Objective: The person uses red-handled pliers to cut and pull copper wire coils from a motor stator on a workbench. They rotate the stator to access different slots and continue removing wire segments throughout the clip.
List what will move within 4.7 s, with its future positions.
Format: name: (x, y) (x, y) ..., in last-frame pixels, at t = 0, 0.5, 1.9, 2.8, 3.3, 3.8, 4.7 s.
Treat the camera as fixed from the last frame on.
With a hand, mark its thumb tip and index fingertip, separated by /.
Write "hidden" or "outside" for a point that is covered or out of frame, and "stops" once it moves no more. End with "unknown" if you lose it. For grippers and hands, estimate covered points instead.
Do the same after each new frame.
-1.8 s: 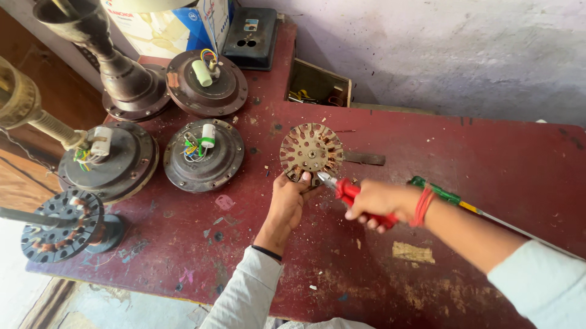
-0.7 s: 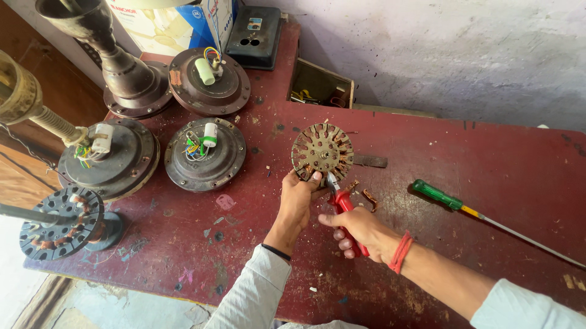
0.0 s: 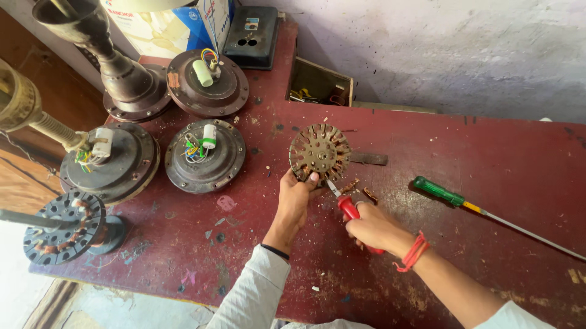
round slotted motor stator with shaft: (320, 154) (323, 155) (315, 158) (321, 167) stops
red-handled cutting pliers: (348, 208) (347, 204) (379, 195) (379, 184) (372, 181) (382, 177) (371, 175)
left hand: (315, 173)/(314, 163) (319, 175)/(318, 163) (294, 138)/(304, 147) (321, 149)/(322, 133) (323, 138)/(317, 142) (331, 155)/(301, 133) (319, 153)/(302, 141)
right hand: (353, 230)/(351, 226) (350, 226)/(349, 217) (370, 215)/(374, 211) (380, 206)/(370, 197) (379, 209)/(380, 199) (396, 202)/(395, 191) (391, 195)/(374, 159)

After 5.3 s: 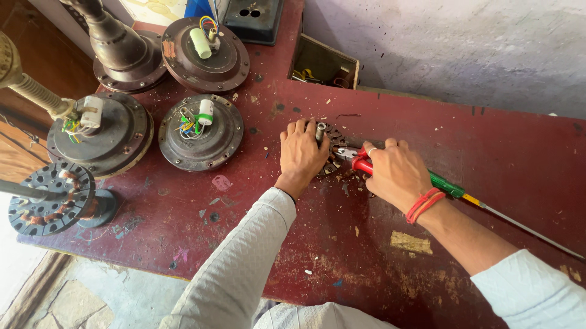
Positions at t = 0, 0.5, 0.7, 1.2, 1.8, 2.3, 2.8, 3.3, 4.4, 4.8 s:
red-handled cutting pliers: (363, 160) (368, 170) (371, 169) (371, 157) (368, 167) (360, 158) (365, 162) (376, 146) (370, 138) (364, 150)
left hand: (324, 136)/(311, 121) (329, 137)/(317, 114) (326, 152)/(304, 119) (328, 183)/(291, 121) (328, 178)/(293, 121) (328, 179)/(289, 123) (325, 181)/(289, 123) (327, 182)/(292, 122) (326, 177)/(296, 119) (320, 181)/(293, 119)
right hand: (379, 175)/(369, 144) (380, 187)/(376, 184) (385, 183)/(378, 173) (391, 164)/(372, 139) (389, 182)/(372, 184) (382, 166)/(375, 151) (378, 180)/(367, 179) (394, 163)/(380, 128) (395, 144)/(389, 146) (377, 167)/(362, 161)

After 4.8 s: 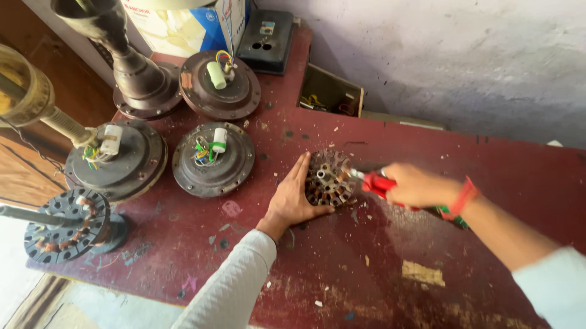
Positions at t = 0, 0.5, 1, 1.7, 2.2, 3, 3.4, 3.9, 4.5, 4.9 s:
round slotted motor stator with shaft: (329, 179) (335, 182) (342, 190) (342, 190) (342, 190) (336, 186) (334, 185) (338, 182) stops
red-handled cutting pliers: (377, 184) (404, 214) (469, 286) (469, 286) (469, 286) (415, 240) (411, 242) (377, 227) (363, 227) (357, 226)
left hand: (332, 211)/(305, 151) (337, 210)/(302, 157) (381, 171)/(401, 177) (465, 182)/(455, 135) (492, 232)/(494, 158) (350, 152)/(351, 159) (357, 149)/(349, 168) (365, 141)/(355, 156) (360, 139)/(349, 151) (360, 141)/(349, 156)
right hand: (389, 199)/(373, 192) (424, 234)/(417, 218) (382, 247)/(382, 199) (464, 151)/(409, 127) (467, 150)/(396, 126) (422, 254)/(431, 227) (414, 266)/(429, 252) (377, 236)/(368, 235) (372, 238)/(365, 232) (365, 233)/(353, 232)

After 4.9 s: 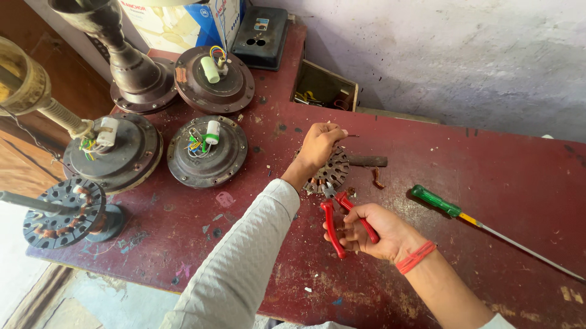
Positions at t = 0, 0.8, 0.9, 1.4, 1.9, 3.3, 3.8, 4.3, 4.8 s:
round slotted motor stator with shaft: (324, 170) (320, 171) (319, 170) (321, 169) (319, 168) (312, 164) (308, 156) (315, 161) (317, 168)
red-handled cutting pliers: (338, 209) (343, 212) (346, 208) (344, 205) (345, 195) (339, 194) (410, 199) (385, 200) (357, 195)
left hand: (344, 131)/(333, 145) (344, 145)/(331, 158) (344, 144)/(332, 158) (337, 136)/(328, 152) (331, 136)/(322, 153) (330, 140)/(321, 154) (257, 123)/(266, 131) (259, 127)/(272, 135) (287, 122)/(285, 136)
right hand: (347, 219)/(337, 217) (344, 225)/(337, 223) (342, 221)/(343, 228) (356, 212)/(334, 216) (345, 217)/(348, 221) (339, 210)/(337, 211) (414, 216)/(389, 207) (367, 211)/(369, 210) (336, 205)/(342, 200)

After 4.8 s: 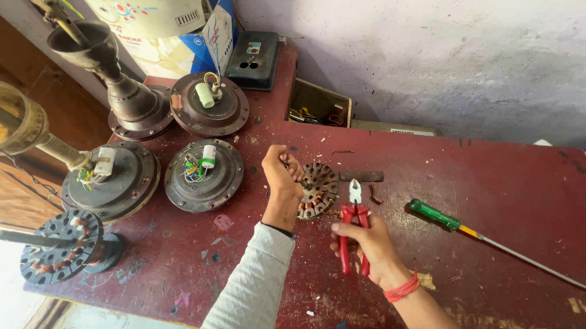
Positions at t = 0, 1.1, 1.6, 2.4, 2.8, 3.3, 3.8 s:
red-handled cutting pliers: (354, 218) (369, 205) (360, 191) (359, 200) (353, 197) (356, 197) (360, 198)
left hand: (283, 146)/(280, 160) (327, 218)/(299, 161) (331, 210)/(292, 163) (326, 208)/(296, 161) (327, 211)/(296, 162) (327, 210)/(298, 157) (326, 211)/(301, 157)
right hand: (335, 227)/(341, 221) (389, 227)/(381, 209) (381, 204)/(365, 175) (377, 213)/(359, 213) (377, 205)/(372, 201) (374, 214)/(369, 210) (377, 209)/(365, 211)

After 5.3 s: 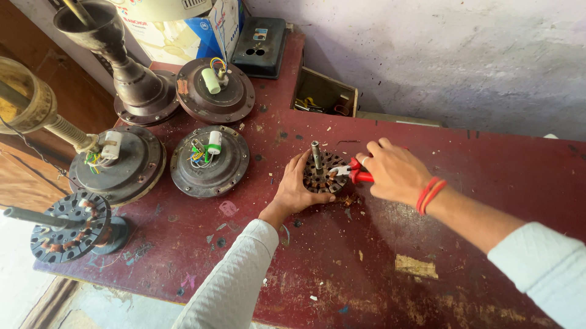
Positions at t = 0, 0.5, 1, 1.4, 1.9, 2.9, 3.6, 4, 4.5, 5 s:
red-handled cutting pliers: (360, 171) (363, 167) (369, 182) (365, 194) (366, 192) (365, 182) (366, 178) (368, 182) (389, 211) (379, 201)
left hand: (332, 201)/(307, 149) (330, 202)/(308, 148) (341, 159)/(315, 136) (320, 161)/(318, 148) (318, 169)/(315, 146) (329, 167)/(313, 150) (328, 168)/(320, 159) (326, 169)/(313, 152) (327, 169)/(315, 157) (335, 169)/(309, 162)
right hand: (381, 180)/(363, 158) (389, 175)/(372, 172) (388, 198)/(367, 164) (381, 211)/(373, 178) (376, 211)/(371, 175) (385, 192)/(376, 178) (382, 194)/(364, 162) (386, 194)/(369, 196) (418, 222)/(409, 215) (406, 217)/(397, 201)

